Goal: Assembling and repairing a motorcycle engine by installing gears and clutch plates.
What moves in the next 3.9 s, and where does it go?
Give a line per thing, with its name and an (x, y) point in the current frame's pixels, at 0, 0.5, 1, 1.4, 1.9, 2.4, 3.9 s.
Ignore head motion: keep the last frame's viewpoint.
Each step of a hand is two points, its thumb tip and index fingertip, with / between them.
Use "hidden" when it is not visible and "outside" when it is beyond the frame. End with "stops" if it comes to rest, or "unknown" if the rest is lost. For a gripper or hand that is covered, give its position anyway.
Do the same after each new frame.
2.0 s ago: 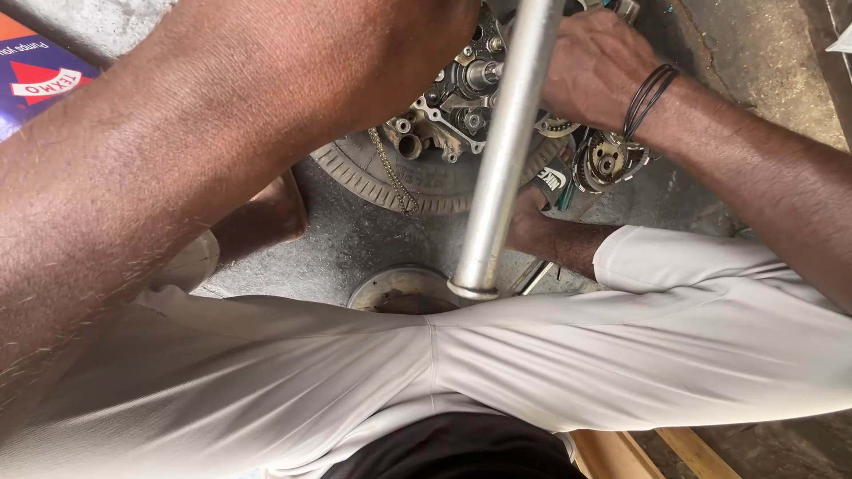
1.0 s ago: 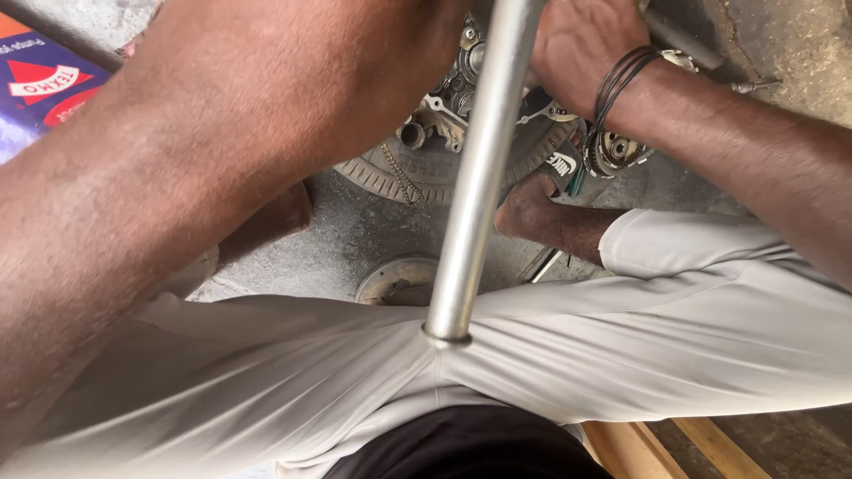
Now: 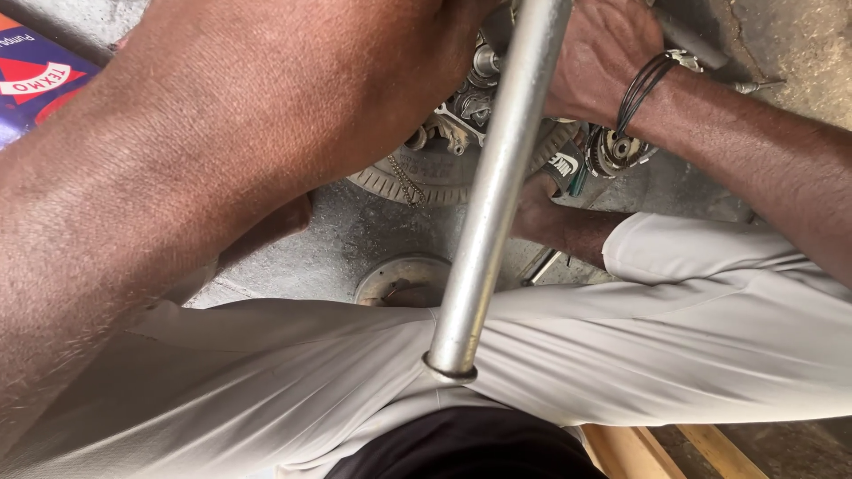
steel T-handle socket wrench: (513, 133) (494, 137) (500, 136) (528, 134) (531, 137) (524, 136) (611, 31)
left hand: (458, 1)/(442, 12) (429, 22)/(410, 27) (436, 34)/(416, 27) (449, 19)/(419, 29) (462, 27)/(438, 32) (468, 26)/(438, 29) (502, 28)/outside
right hand: (517, 93)/(545, 40) (515, 72)/(541, 28) (510, 93)/(538, 49) (521, 96)/(556, 51) (540, 81)/(566, 56) (519, 90)/(546, 53) (534, 62)/(555, 51)

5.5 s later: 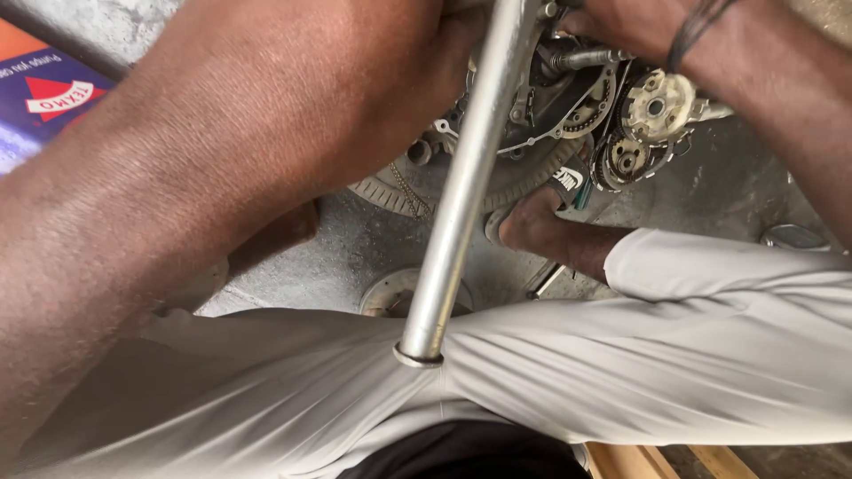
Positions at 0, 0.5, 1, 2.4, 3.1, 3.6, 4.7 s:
steel T-handle socket wrench: (482, 133) (487, 133) (472, 129) (419, 15) (453, 74) (414, 105) (454, 83)
small metal washer: hidden hidden hidden hidden hidden (511, 157) (542, 116)
small metal stopper lever: hidden hidden hidden hidden (663, 223) (583, 164) hidden
left hand: (453, 24)/(427, 26) (468, 20)/(438, 23) (453, 32)/(423, 27) (452, 19)/outside (468, 96)/(508, 30) (452, 119)/(449, 117) (484, 83)/(470, 69)

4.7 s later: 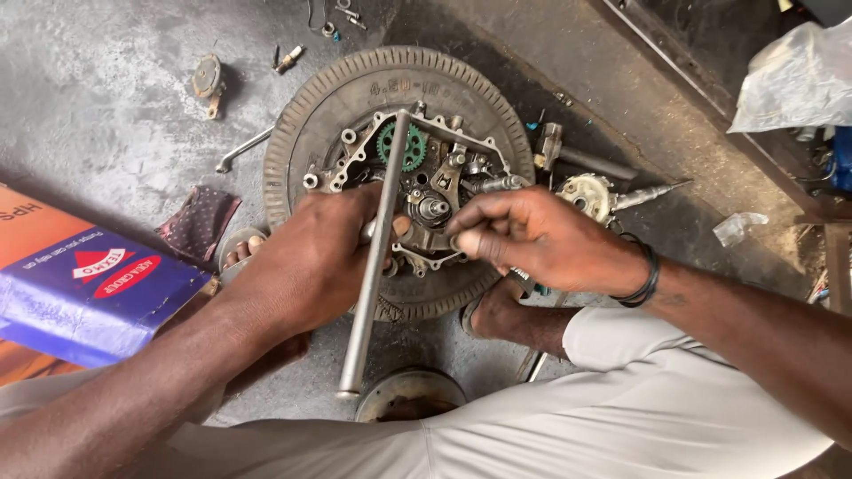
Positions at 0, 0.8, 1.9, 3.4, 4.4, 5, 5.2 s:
steel T-handle socket wrench: (382, 233) (401, 246) (394, 241) (436, 219) (436, 221) stops
left hand: (400, 232)/(396, 219) (408, 264)/(400, 241) (395, 242)/(386, 214) (427, 234)/(418, 175) (428, 235)/(415, 186) (428, 230)/(411, 175) (429, 235)/(424, 176)
right hand: (464, 244)/(451, 242) (480, 255)/(480, 240) (429, 255)/(420, 224) (439, 235)/(445, 222) (432, 223)/(438, 214) (431, 190)/(428, 212) (432, 180)/(426, 208)

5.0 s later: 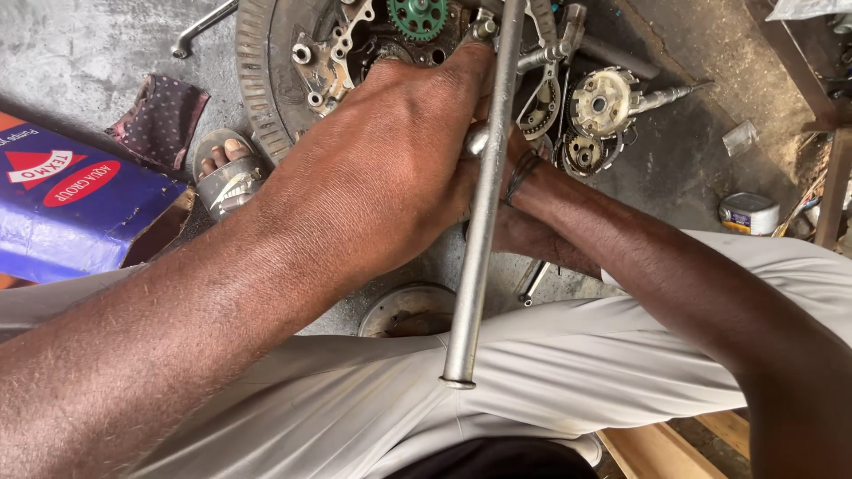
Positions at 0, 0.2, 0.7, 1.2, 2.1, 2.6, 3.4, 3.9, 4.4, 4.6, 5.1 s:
steel T-handle socket wrench: (497, 140) (504, 145) (493, 150) (488, 152) (488, 155) (515, 154) (410, 115) (390, 141) (388, 136) (389, 130) (397, 134)
left hand: (498, 148)/(476, 72) (498, 155)/(494, 73) (505, 162)/(489, 94) (497, 154)/(484, 95) (497, 161)/(488, 107) (512, 175)/(515, 96) (381, 122)/(377, 110) (384, 127)/(385, 114) (387, 146)/(395, 105) (389, 148)/(399, 109) (385, 131)/(387, 102)
right hand: (456, 108)/(450, 136) (458, 95)/(449, 131) (466, 89)/(451, 119) (496, 129)/(487, 146) (470, 96)/(464, 112) (484, 105)/(492, 109) (448, 122)/(470, 57) (448, 122)/(455, 100) (449, 117)/(454, 101) (451, 112)/(451, 95) (460, 108)/(481, 49)

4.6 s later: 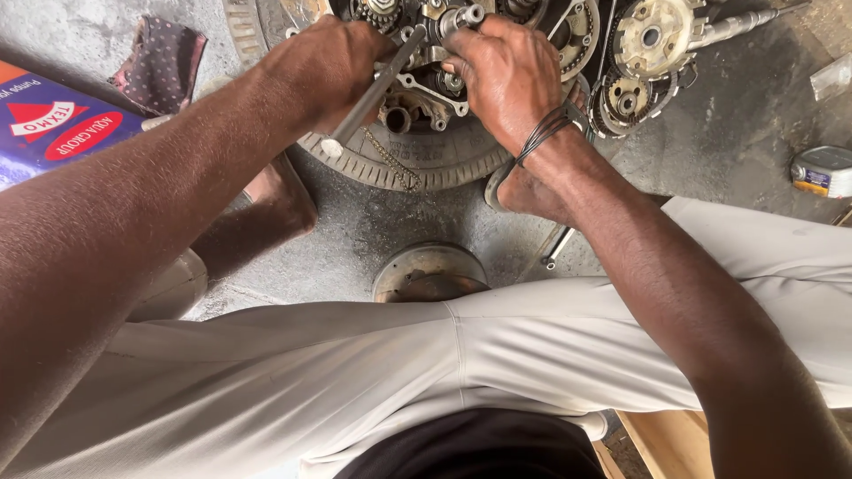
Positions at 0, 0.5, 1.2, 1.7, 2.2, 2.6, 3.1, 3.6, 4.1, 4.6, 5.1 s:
steel T-handle socket wrench: (377, 89) (388, 93) (372, 95) (374, 93) (380, 95) (379, 92) (376, 87) (373, 76) (379, 80) (377, 72) (377, 71)
small metal washer: hidden hidden hidden hidden (509, 15) (494, 12) (430, 58) (432, 50) (435, 41) (437, 32) hidden
left hand: (377, 110)/(389, 63) (374, 91)/(376, 56) (370, 102)/(381, 55) (377, 87)/(388, 66) (386, 99)/(389, 60) (382, 99)/(389, 53) (377, 98)/(371, 58) (367, 72)/(352, 58) (371, 87)/(356, 51) (373, 78)/(362, 44) (377, 77)/(356, 44)
right hand: (449, 68)/(450, 46) (462, 61)/outside (424, 67)/outside (439, 62)/outside (497, 25)/(483, 4) (496, 20)/(484, 5) (438, 63)/(428, 58) (414, 61)/(407, 53) (418, 59)/(411, 40) (436, 28)/(418, 11) (421, 58)/(404, 37)

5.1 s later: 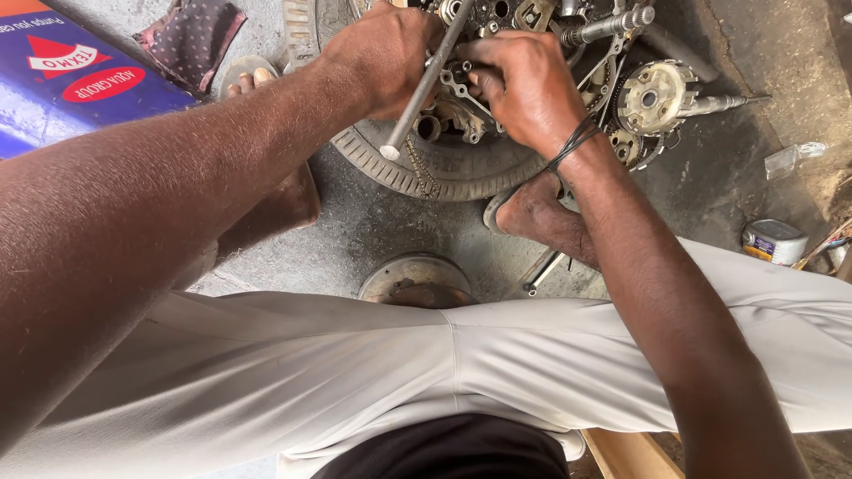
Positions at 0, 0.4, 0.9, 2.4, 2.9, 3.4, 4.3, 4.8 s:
left hand: (430, 81)/(416, 47) (429, 77)/(420, 46) (427, 87)/(419, 51) (419, 95)/(421, 52) (420, 95)/(419, 50) (421, 95)/(424, 41) (420, 97)/(427, 44) (428, 92)/(422, 52)
right hand: (475, 72)/(465, 50) (470, 83)/(458, 59) (472, 82)/(463, 61) (472, 80)/(472, 61) (491, 79)/(479, 59) (495, 78)/(479, 54) (473, 75)/(475, 60) (479, 76)/(471, 57)

